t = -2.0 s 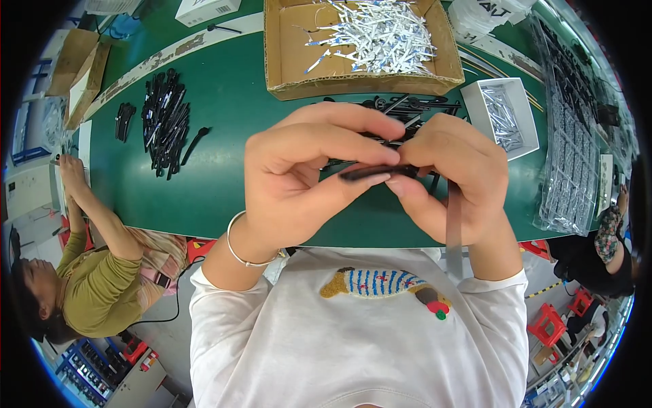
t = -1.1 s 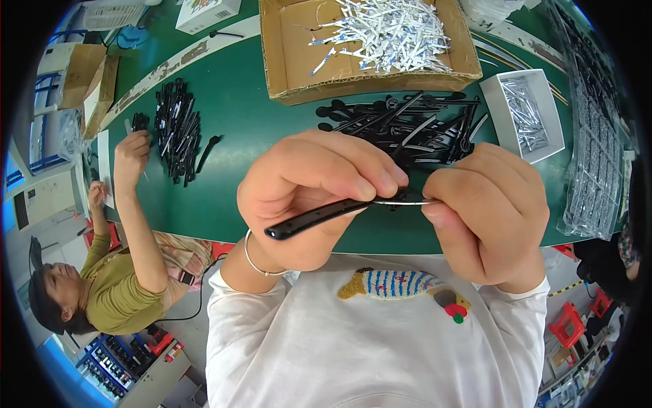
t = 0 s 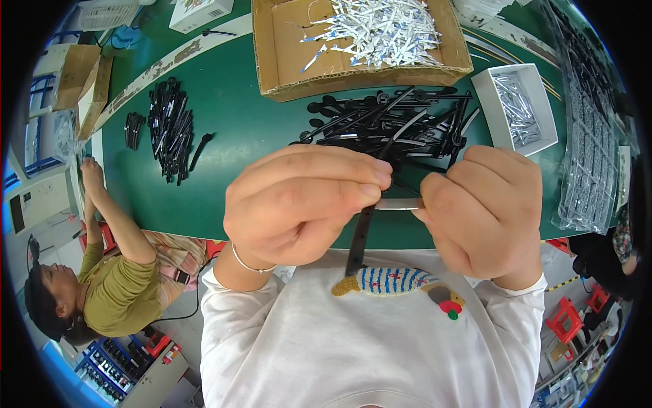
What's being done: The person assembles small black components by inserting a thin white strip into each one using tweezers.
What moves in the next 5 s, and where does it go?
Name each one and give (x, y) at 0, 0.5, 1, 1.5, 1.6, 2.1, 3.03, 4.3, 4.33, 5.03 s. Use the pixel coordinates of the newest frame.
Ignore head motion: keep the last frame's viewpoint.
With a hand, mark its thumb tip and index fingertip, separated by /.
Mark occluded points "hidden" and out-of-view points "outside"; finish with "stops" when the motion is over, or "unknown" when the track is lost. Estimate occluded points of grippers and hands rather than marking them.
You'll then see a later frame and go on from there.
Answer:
metal tweezers: (407, 204) (390, 198) (395, 211) (399, 216) (398, 216) (400, 220) (400, 209) (448, 145) (449, 144) (486, 171)
curved black plastic component: (365, 222) (336, 208) (320, 235) (335, 238) (333, 239) (331, 240) (363, 233) hidden hidden hidden
curved black plastic component: hidden hidden hidden hidden hidden hidden hidden (379, 141) (386, 126) (388, 131)
left hand: (355, 190)/(370, 191) (366, 202)/(357, 185) (350, 216)/(342, 206) (355, 210)/(359, 208) (354, 208)/(358, 209) (352, 212)/(357, 210) (364, 209)/(362, 198) (269, 162)/(258, 145) (241, 147)/(225, 127) (350, 136)/(337, 107)
right hand: (422, 217)/(439, 191) (398, 207)/(429, 201) (412, 216)/(419, 203) (413, 215)/(423, 204) (411, 217)/(422, 205) (407, 219)/(413, 202) (427, 222)/(435, 204) (408, 151)/(407, 137) (415, 134)/(414, 119) (395, 152)/(402, 126)

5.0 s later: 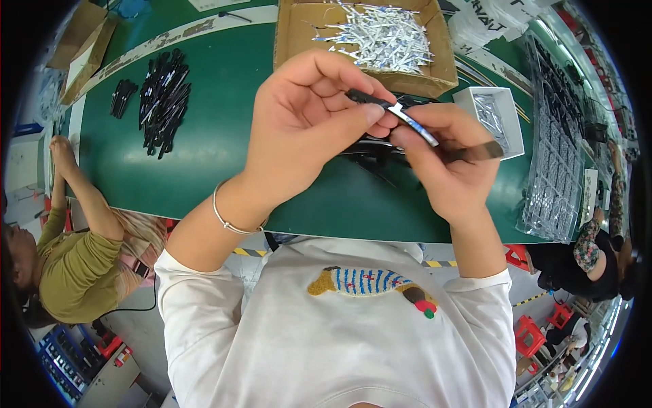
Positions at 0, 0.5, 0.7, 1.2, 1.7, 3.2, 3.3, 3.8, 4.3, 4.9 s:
metal tweezers: (471, 153) (484, 161) (471, 153) (463, 135) (455, 119) hidden hidden (488, 91) (513, 83) (512, 87)
curved black plastic component: (397, 112) (401, 124) (398, 126) (390, 132) (390, 128) (338, 103) (338, 103) (338, 107) (339, 105) (337, 100)
left hand: (368, 110)/(364, 84) (367, 134)/(377, 110) (361, 134)/(372, 113) (361, 135)/(373, 121) (367, 138)/(380, 135) (342, 105)/(347, 87) (342, 106)/(347, 89) (344, 110)/(347, 92) (337, 110)/(339, 93) (342, 103)/(343, 90)
right hand: (397, 134)/(407, 112) (412, 138)/(416, 118) (408, 137)/(409, 113) (400, 140)/(407, 121) (401, 137)/(406, 126) (495, 102)/(499, 96) (491, 109)/(496, 104) (485, 111)/(488, 109) (504, 100)/(501, 88) (502, 107)/(505, 107)

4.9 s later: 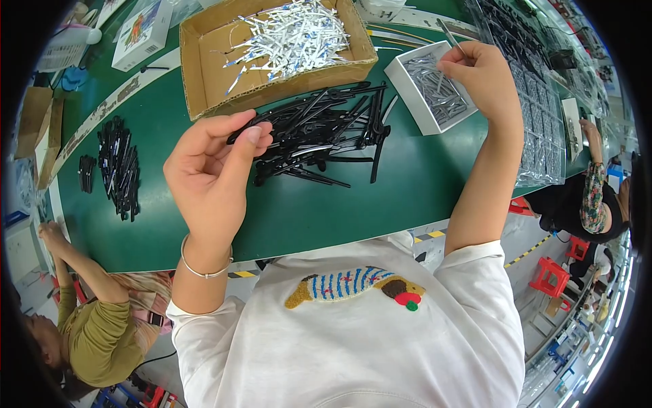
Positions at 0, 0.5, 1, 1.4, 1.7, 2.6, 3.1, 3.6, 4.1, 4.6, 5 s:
metal tweezers: (452, 41) (480, 52) (434, 53) (434, 49) (452, 51) (337, 162) (349, 232) (321, 207) (377, 173) (355, 176) (353, 172)
curved black plastic component: (248, 129) (250, 127) (252, 132) (252, 131) (252, 129) (283, 110) (295, 132) (270, 132) (287, 128) (296, 138) (298, 135)
thin silvery white strip: hidden hidden hidden hidden hidden (286, 127) (299, 151) (289, 141) (304, 145) (300, 141) (301, 139)
left hand: (253, 130)/(251, 116) (255, 130)/(253, 114) (256, 135)/(254, 119) (256, 135)/(253, 119) (257, 134)/(254, 120) (262, 128)/(266, 107) (276, 149)/(271, 126) (259, 136)/(272, 118) (270, 147)/(262, 132) (272, 158)/(268, 139) (275, 156)/(272, 137)
right hand: (446, 66)/(451, 65) (463, 77)/(468, 78) (438, 75)/(441, 69) (444, 73)/(440, 69) (444, 68)/(447, 65) (315, 138)/(303, 125) (322, 159)/(318, 151) (324, 155)/(311, 142) (326, 142)/(325, 129) (321, 140)/(317, 127) (324, 140)/(319, 126)

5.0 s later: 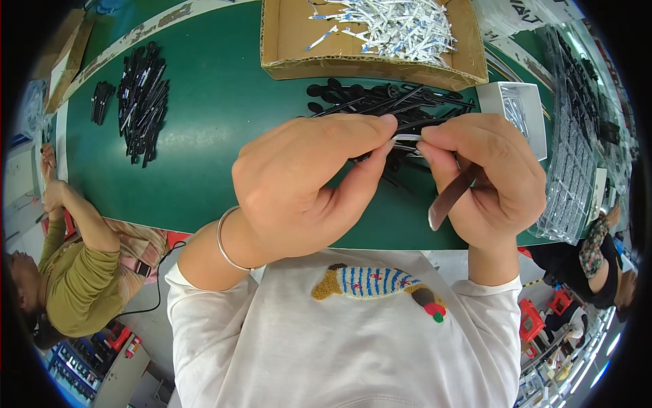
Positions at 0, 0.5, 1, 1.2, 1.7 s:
metal tweezers: (454, 194) (447, 177) (447, 205) (429, 214) (503, 196)
curved black plastic component: (403, 131) (403, 137) (388, 148) (395, 144) (426, 158)
thin silvery white strip: (407, 137) (408, 139) (407, 144) (402, 146) (438, 154)
left hand: (364, 143)/(376, 123) (368, 147)/(379, 128) (382, 162)/(388, 138) (380, 149)/(376, 142) (393, 176)/(400, 166)
right hand: (427, 145)/(438, 133) (437, 144)/(439, 131) (429, 150)/(433, 138) (419, 149)/(433, 137) (447, 157)/(478, 129)

